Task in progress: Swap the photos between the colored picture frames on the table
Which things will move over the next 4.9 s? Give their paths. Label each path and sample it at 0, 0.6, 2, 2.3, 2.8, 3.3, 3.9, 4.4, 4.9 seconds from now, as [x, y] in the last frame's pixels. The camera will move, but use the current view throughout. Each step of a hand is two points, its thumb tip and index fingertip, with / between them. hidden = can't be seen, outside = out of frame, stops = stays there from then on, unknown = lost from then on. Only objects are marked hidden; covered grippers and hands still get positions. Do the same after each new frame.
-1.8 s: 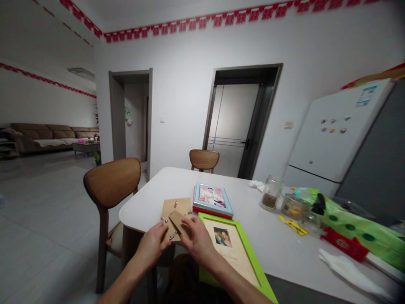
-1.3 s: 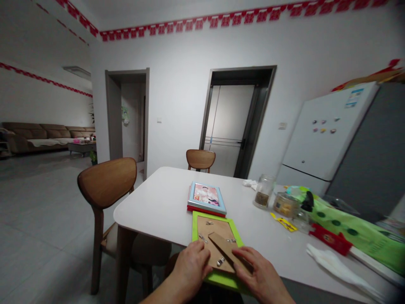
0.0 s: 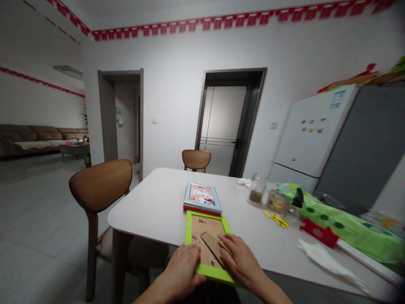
green picture frame: [210, 243] [210, 243] [208, 248] [208, 246] [230, 227] [260, 237] [262, 241] stops
brown backing board with stand: [210, 241] [210, 242] [207, 248] [208, 246] [226, 221] hidden hidden hidden hidden
light blue picture frame: [202, 196] [202, 196] [202, 196] [202, 196] [202, 196] [202, 196] [202, 196] [202, 194] [211, 214]
left hand: [204, 280]/[203, 256] [204, 279]/[203, 259] [203, 294]/[202, 268] [211, 294]/[210, 266] [224, 262]/[222, 246] [246, 256]/[233, 225] [240, 260]/[241, 244] [203, 220]/[200, 216] [202, 212]/[202, 205]
right hand: [222, 250]/[218, 239] [218, 240]/[214, 238] [203, 220]/[204, 221] [211, 216]/[211, 221] [218, 241]/[212, 243] [274, 236]/[270, 238] [278, 239]/[280, 244] [205, 212]/[203, 203] [207, 214]/[208, 207]

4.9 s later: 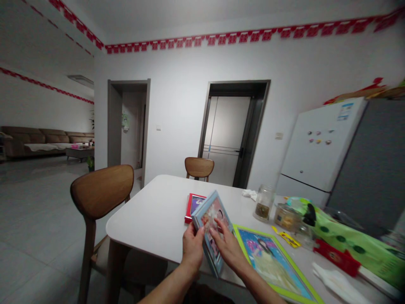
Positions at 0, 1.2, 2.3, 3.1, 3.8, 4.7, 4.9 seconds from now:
light blue picture frame: [215, 230] [209, 265] [206, 260] [208, 260] [206, 262] [211, 268] [211, 269]
brown backing board with stand: hidden [208, 263] [205, 257] [208, 257] [205, 260] [205, 251] [190, 242]
left hand: [205, 226]/[205, 219] [198, 274]/[199, 257] [187, 266]/[188, 243] [182, 264]/[190, 242] [183, 266]/[187, 241] [189, 246]/[189, 242] [173, 233]/[175, 237]
right hand: [211, 229]/[212, 220] [226, 262]/[223, 258] [204, 279]/[199, 277] [191, 248]/[190, 249] [202, 234]/[200, 232] [211, 255]/[208, 246] [202, 245]/[201, 236]

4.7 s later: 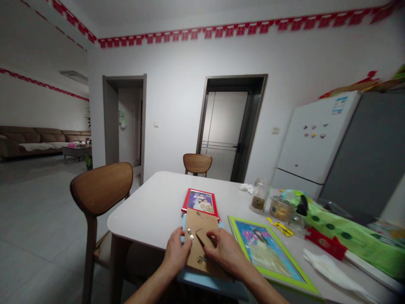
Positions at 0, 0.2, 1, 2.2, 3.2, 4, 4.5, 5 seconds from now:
brown backing board with stand: [204, 241] [189, 234] [163, 235] [162, 232] stops
bunch of photos with cream paper insert: hidden hidden [210, 254] [195, 247] [195, 245] [194, 217] [217, 244] [211, 246]
left hand: [189, 238]/[189, 234] [173, 226]/[175, 230] [173, 239]/[173, 227] [170, 254]/[170, 259] [184, 254]/[195, 248] [176, 216]/[179, 218] [200, 248]/[199, 233] [202, 293]/[200, 251]
right hand: [209, 245]/[206, 236] [200, 236]/[200, 228] [231, 249]/[232, 233] [229, 251]/[226, 246] [229, 251]/[227, 248] [211, 235]/[206, 232] [227, 237]/[225, 227] [225, 240]/[220, 229]

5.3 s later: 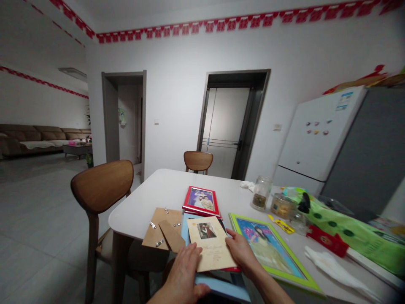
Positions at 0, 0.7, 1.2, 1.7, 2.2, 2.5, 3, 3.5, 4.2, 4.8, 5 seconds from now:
light blue picture frame: [210, 254] [210, 251] [210, 251] [211, 253] [210, 251] [208, 252] [207, 246] stops
brown backing board with stand: [164, 229] [164, 229] [167, 231] [197, 234] [213, 253] [209, 250] stops
bunch of photos with cream paper insert: [211, 244] [210, 247] [209, 248] [216, 256] [216, 256] hidden hidden hidden hidden hidden hidden
left hand: [204, 294]/[200, 250] [209, 298]/[209, 260] [154, 252]/[165, 231] [177, 244]/[187, 232] [205, 273]/[207, 254] outside/[209, 264] [197, 289]/[198, 268] [196, 289]/[195, 268] stops
right hand: [226, 240]/[218, 230] [225, 246]/[225, 247] [217, 250]/[216, 243] [226, 240]/[221, 227] [226, 280]/[219, 248] [228, 271]/[214, 249] [216, 263]/[208, 256] [208, 291]/[200, 270] [213, 255]/[207, 247] [219, 242]/[217, 245] [219, 242]/[216, 245]

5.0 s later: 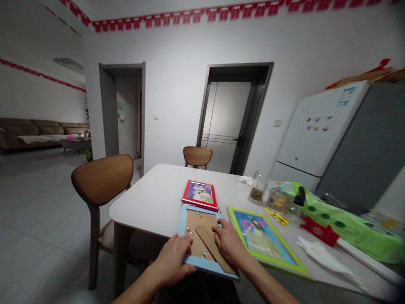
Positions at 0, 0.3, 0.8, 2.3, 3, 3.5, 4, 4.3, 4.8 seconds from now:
left hand: [194, 273]/[192, 256] [194, 272]/[193, 254] [195, 273]/[195, 252] [198, 272]/[197, 251] [197, 271]/[197, 250] [197, 272]/[197, 253] [197, 272]/[197, 253] [196, 272]/[196, 258] [198, 272]/[197, 258]
right hand: [216, 232]/[214, 235] [217, 231]/[215, 235] [220, 233]/[218, 239] [219, 230]/[218, 237] [225, 234]/[219, 233] [222, 232]/[219, 235] [226, 233]/[220, 232] [207, 232]/[202, 233] [193, 235]/[193, 244]

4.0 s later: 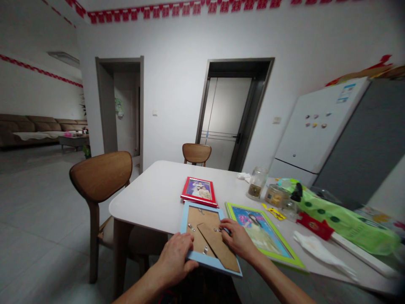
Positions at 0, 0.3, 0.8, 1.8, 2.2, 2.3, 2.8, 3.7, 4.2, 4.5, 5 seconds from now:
light blue picture frame: [207, 234] [206, 234] [206, 234] [207, 243] [208, 238] [211, 224] [246, 212] [263, 228] stops
brown backing board with stand: [206, 232] [205, 232] [205, 232] [206, 240] [208, 236] [210, 223] hidden hidden hidden hidden hidden
red picture frame with purple photo: [200, 189] [200, 189] [200, 189] [200, 189] [200, 189] [200, 189] [200, 189] [200, 189] [199, 195] [201, 210] [192, 192]
left hand: [196, 266]/[196, 247] [195, 265]/[195, 252] [197, 265]/[196, 252] [199, 277]/[198, 258] [210, 269]/[214, 250] [212, 253]/[216, 240] [235, 218]/[223, 200] [217, 235]/[215, 220] [198, 225]/[199, 208] [209, 230]/[215, 221] [194, 202]/[194, 195]
right hand: [225, 228]/[219, 227] [206, 227]/[202, 228] [192, 230]/[193, 238] [203, 210]/[204, 213] [228, 209]/[225, 210] [232, 213]/[229, 215] [261, 222]/[260, 217] [229, 213]/[225, 205] [209, 215]/[205, 209] [215, 228]/[216, 217] [204, 211]/[203, 199]

